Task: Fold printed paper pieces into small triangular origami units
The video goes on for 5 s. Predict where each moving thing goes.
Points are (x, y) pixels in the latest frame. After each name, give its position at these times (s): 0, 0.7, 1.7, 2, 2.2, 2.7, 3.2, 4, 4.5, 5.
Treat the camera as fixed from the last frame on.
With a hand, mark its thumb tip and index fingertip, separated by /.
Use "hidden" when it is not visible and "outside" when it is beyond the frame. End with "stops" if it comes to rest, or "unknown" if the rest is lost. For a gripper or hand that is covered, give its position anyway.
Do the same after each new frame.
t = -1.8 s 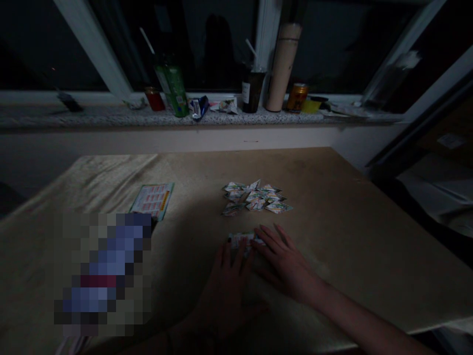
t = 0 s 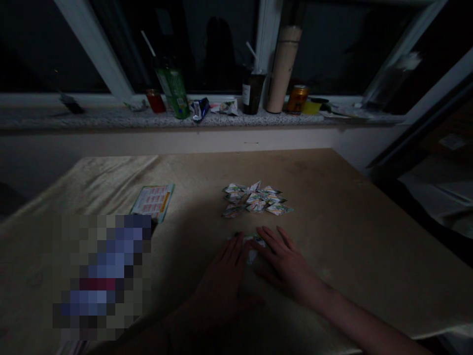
folded printed paper piece: (251, 247) (249, 252) (248, 247) (245, 245) (244, 244) (243, 241) (242, 239) stops
left hand: (260, 301)/(252, 245) (248, 266)/(249, 244) (243, 257)/(248, 245) (244, 252)/(241, 257) (243, 250)/(242, 254) (244, 243)/(244, 241) (241, 242)/(241, 248) stops
right hand: (262, 269)/(252, 245) (254, 245)/(247, 242) (256, 248)/(249, 247) (251, 250)/(253, 254) (249, 248)/(246, 242) (251, 240)/(258, 254) (251, 242)/(262, 258) (261, 228)/(253, 257) (255, 233)/(255, 253) (251, 240)/(259, 254)

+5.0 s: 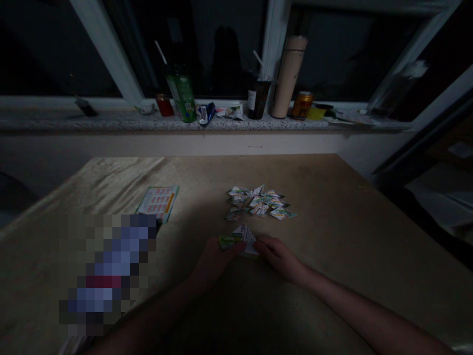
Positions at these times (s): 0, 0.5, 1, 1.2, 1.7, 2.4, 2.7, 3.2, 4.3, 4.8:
folded printed paper piece: (242, 240) (246, 242) (247, 244) (248, 244) (248, 242) (250, 240) (251, 237) (253, 240) (254, 245) (254, 249)
left hand: (245, 243)/(241, 250) (246, 247)/(240, 259) (241, 241)/(238, 256) (243, 242)/(239, 257) (240, 241)/(241, 249) (241, 240)/(245, 246) (239, 238)/(245, 246) (241, 240)/(244, 250) (228, 234)/(246, 254) (235, 244)/(239, 246)
right hand: (254, 244)/(261, 257) (251, 252)/(265, 264) (255, 244)/(270, 257) (254, 244)/(267, 259) (257, 239)/(269, 254) (257, 238)/(276, 248) (260, 235)/(277, 247) (257, 238)/(263, 249) (255, 245)/(253, 250) (253, 248)/(251, 252)

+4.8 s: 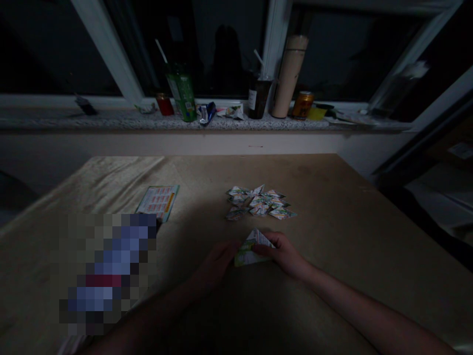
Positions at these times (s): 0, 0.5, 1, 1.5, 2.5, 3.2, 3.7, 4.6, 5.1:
folded printed paper piece: (254, 248) (254, 251) (256, 249) (255, 249) (252, 244) (252, 241) (252, 242) (249, 235) (249, 235)
left hand: (235, 244)/(239, 246) (243, 254)/(243, 265) (245, 257)/(249, 266) (241, 249)/(241, 256) (238, 244)/(239, 255) (241, 242)/(242, 253) (240, 243)/(244, 244) (236, 238)/(237, 234) (245, 255)/(245, 234)
right hand: (253, 248)/(251, 252) (253, 253)/(253, 255) (253, 251)/(255, 255) (254, 250)/(252, 252) (261, 234)/(256, 249) (261, 234)/(258, 250) (262, 235)/(259, 251) (256, 252)/(261, 236) (259, 244)/(259, 238)

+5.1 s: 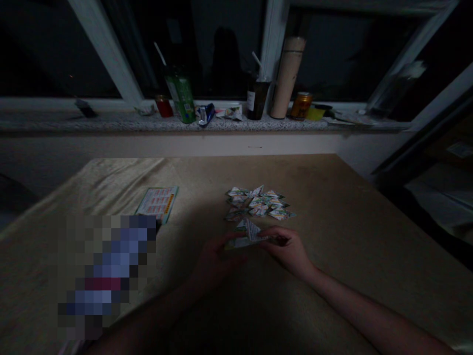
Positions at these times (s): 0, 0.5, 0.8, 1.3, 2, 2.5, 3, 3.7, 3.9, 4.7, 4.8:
folded printed paper piece: (248, 236) (247, 236) (246, 234) (243, 236) (245, 243) (249, 247) (253, 248) (254, 245) stops
left hand: (244, 256)/(244, 234) (238, 243)/(243, 241) (237, 240)/(239, 243) (236, 238)/(235, 226) (246, 250)/(243, 249) (245, 252)/(245, 272) (247, 254)/(247, 277) (245, 251)/(247, 277) (242, 247)/(243, 270) (244, 250)/(249, 272) (244, 249)/(249, 275)
right hand: (258, 245)/(258, 238) (257, 244)/(259, 249) (256, 244)/(253, 233) (256, 243)/(251, 234) (253, 246)/(254, 254) (249, 259)/(253, 267) (249, 261)/(254, 267) (253, 258)/(255, 266) stops

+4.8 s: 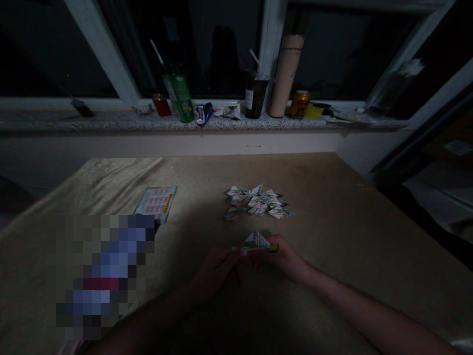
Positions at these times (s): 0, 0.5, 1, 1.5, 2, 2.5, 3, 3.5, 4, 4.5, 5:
folded printed paper piece: (256, 243) (254, 246) (251, 242) (246, 240) (243, 237) (246, 231) (248, 230) (250, 228) (252, 225) (251, 227) (236, 244)
left hand: (242, 248)/(248, 274) (249, 256)/(247, 272) (244, 249)/(244, 269) (241, 245)/(244, 264) (234, 238)/(243, 264) (236, 241)/(241, 262) (234, 242)/(236, 258) (236, 241)/(243, 255) (234, 235)/(244, 245) (221, 229)/(242, 249) (242, 244)/(242, 255)
right hand: (252, 254)/(254, 264) (251, 259)/(252, 265) (252, 250)/(256, 263) (253, 246)/(260, 260) (258, 236)/(259, 254) (264, 230)/(263, 249) (264, 230)/(265, 247) (266, 227)/(265, 239) (272, 221)/(263, 237) (269, 229)/(257, 231) (255, 265)/(243, 252)

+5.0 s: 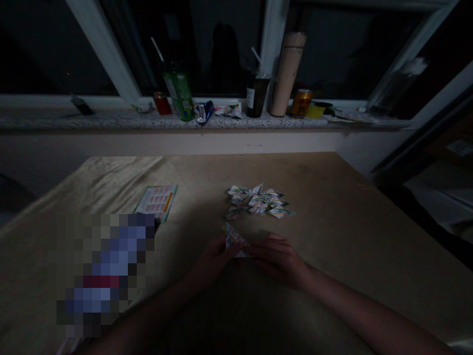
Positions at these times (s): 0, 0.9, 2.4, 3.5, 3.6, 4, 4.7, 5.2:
folded printed paper piece: (236, 244) (233, 248) (234, 249) (243, 251) (243, 251) (241, 250) (240, 249) (243, 270)
left hand: (242, 244)/(242, 254) (245, 257)/(239, 267) (245, 256)/(242, 267) (245, 250)/(246, 265) (244, 248)/(245, 266) (238, 241)/(241, 256) (240, 242)/(240, 256) (246, 259)/(241, 273)
right hand: (255, 265)/(244, 251) (254, 267)/(242, 251) (248, 261)/(255, 274) (250, 265)/(247, 284) (249, 268)/(246, 284) (251, 261)/(247, 281) (249, 263)/(260, 280) (250, 254)/(251, 253)

